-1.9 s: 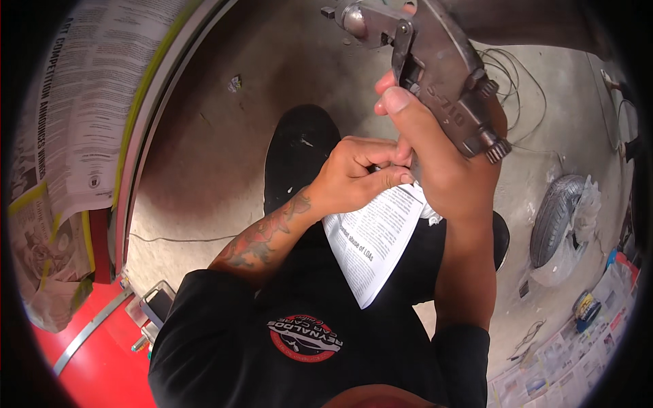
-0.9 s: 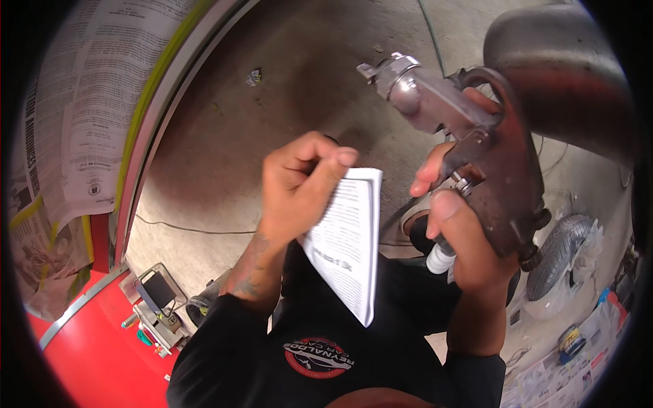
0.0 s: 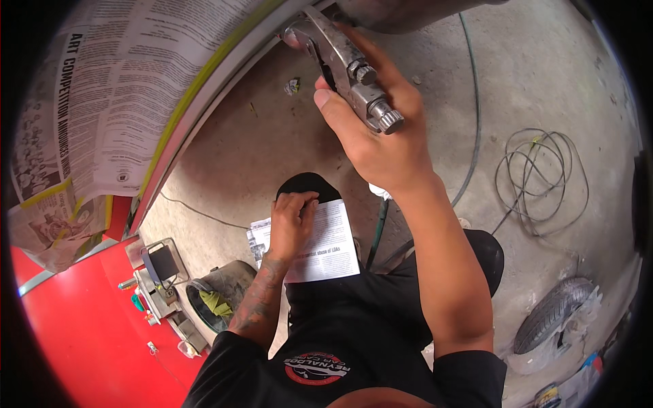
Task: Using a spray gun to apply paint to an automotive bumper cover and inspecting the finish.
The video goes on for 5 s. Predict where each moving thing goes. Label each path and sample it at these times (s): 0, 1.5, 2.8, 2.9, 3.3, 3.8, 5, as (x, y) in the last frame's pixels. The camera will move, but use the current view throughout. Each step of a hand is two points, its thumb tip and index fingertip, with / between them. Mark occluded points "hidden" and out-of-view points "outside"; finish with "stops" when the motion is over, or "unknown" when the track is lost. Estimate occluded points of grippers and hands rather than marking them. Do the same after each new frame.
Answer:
metal paint spray gun: (345, 66) (364, 77) (373, 76) (377, 77) (370, 78) (375, 76) (393, 81)
left hand: (313, 199)/(313, 193) (287, 88)/(292, 51) (275, 81)/(279, 56) (262, 89)/(265, 71) (294, 64)/(296, 33) (272, 100)/(277, 84) (257, 85)/(266, 63)
right hand: (322, 93)/(333, 33) (345, 110)/(356, 44) (347, 109)/(364, 47) (349, 109)/(365, 46) (343, 109)/(359, 48) (345, 106)/(361, 49) (361, 105)/(381, 45)

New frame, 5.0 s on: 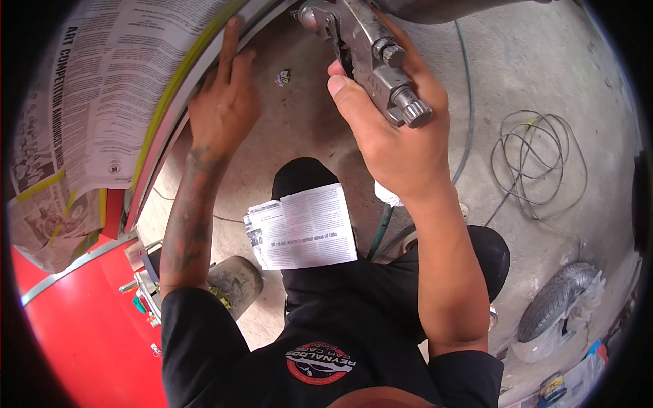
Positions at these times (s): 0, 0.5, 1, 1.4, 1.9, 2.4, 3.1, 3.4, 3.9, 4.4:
metal paint spray gun: (368, 49) (396, 52) (463, 130) (468, 166) (448, 155) (434, 148) (429, 137) (421, 130) (449, 130) (445, 130)
left hand: (242, 72)/(250, 50) (290, 168)/(285, 146) (358, 198)/(368, 175) (404, 247)/(417, 235) (327, 53)/(332, 33) (287, 40)/(288, 23) (282, 47)/(285, 23) (271, 56)/(271, 33) (243, 85)/(240, 73) (297, 58)/(297, 40)
right hand: (338, 74)/(353, 15) (367, 84)/(383, 24) (421, 158)/(449, 95) (418, 191)/(454, 127) (402, 179)/(442, 117) (391, 176)/(429, 117) (385, 165)/(424, 101) (380, 163)/(418, 95) (400, 158)/(437, 97) (400, 159)/(435, 97)

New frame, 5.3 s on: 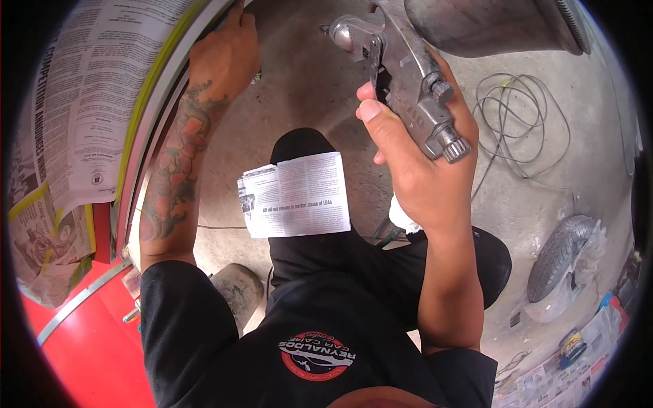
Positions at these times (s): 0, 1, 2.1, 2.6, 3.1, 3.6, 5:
metal paint spray gun: (408, 66) (418, 63) (341, 27) (365, 30) (368, 31) (362, 31) (328, 33)
left hand: (240, 39)/(235, 28) (238, 43)/(237, 18) (256, 40)/(245, 23) (258, 34)/(249, 18) (255, 30)/(246, 18) (250, 49)/(246, 40) (262, 30)/(255, 7)
right hand: (368, 103)/(386, 50) (382, 95)/(398, 45) (319, 48)/(324, 6) (341, 48)/(354, 2) (345, 59)/(351, 13) (333, 58)/(339, 15) (311, 54)/(321, 3)

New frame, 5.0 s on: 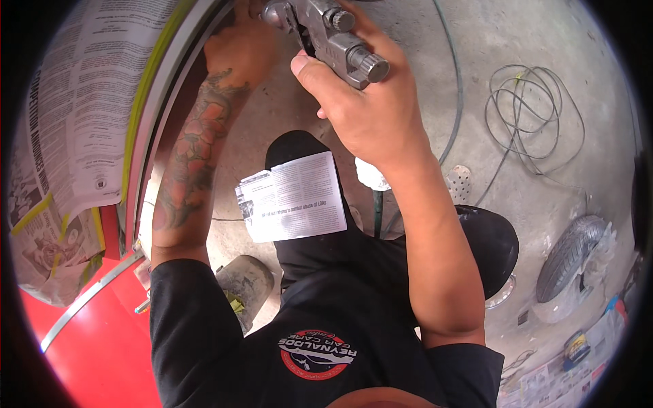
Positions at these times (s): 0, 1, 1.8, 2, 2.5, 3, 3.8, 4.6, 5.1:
metal paint spray gun: (326, 26) (349, 22) (345, 24) (341, 20) (351, 22) (353, 22) (356, 18) (343, 22) (331, 24)
left hand: (263, 23)/outside (227, 80)/(220, 78) (258, 23)/(245, 8) (241, 36)/(232, 20) (254, 25)/(246, 9) (261, 33)/(250, 22) (251, 40)/(243, 28) (234, 53)/(226, 38) (262, 16)/(269, 33)
right hand: (308, 49)/outside (327, 49)/outside (327, 53)/(334, 1) (326, 47)/outside (337, 54)/(343, 2) (339, 55)/(349, 1) (335, 53)/outside (322, 54)/outside (315, 61)/(318, 8)

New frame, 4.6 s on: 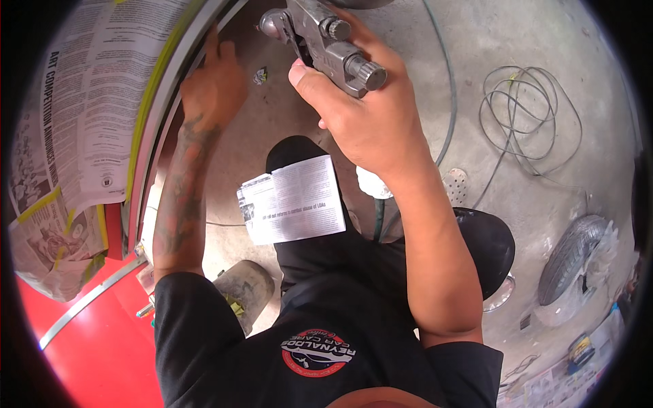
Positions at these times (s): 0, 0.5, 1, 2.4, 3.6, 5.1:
left hand: (234, 63)/(226, 49) (258, 27)/(266, 43) (217, 34)/(253, 36) (278, 36)/(274, 19) (250, 51)/(240, 38) (262, 58)/(249, 44)
right hand: (303, 62)/(309, 11) (298, 69)/(301, 21) (302, 65)/(305, 16) (284, 72)/(285, 25) (310, 65)/(314, 15) (310, 68)/(314, 20)

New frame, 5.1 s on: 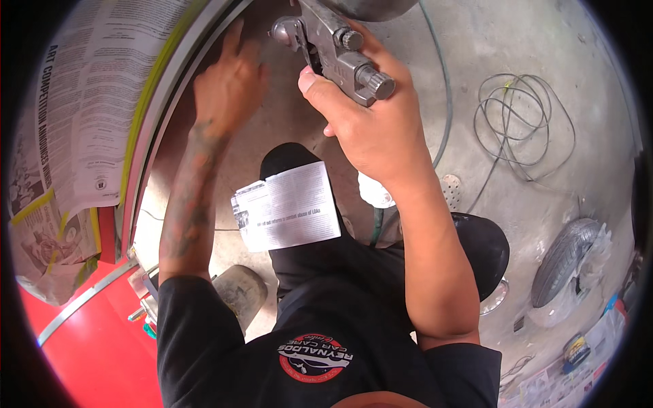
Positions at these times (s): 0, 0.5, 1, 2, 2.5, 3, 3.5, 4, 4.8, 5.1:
metal paint spray gun: (334, 41) (334, 43) (345, 34) (354, 31) (345, 29) (359, 26) (373, 25) hidden hidden (405, 25)
left hand: (261, 61)/(248, 47) (278, 33)/(266, 19) (280, 30)/(264, 18) (269, 29)/(256, 6) (277, 24)/(262, 13) (278, 19)/(268, 7) (306, 9)/outside (302, 4)/outside outside (295, 7)/outside
right hand: (313, 75)/(318, 25) (315, 75)/(326, 13) (327, 65)/(335, 11) (336, 62)/(345, 10) (340, 63)/(342, 14) (344, 51)/(353, 4) (363, 42)/outside unknown

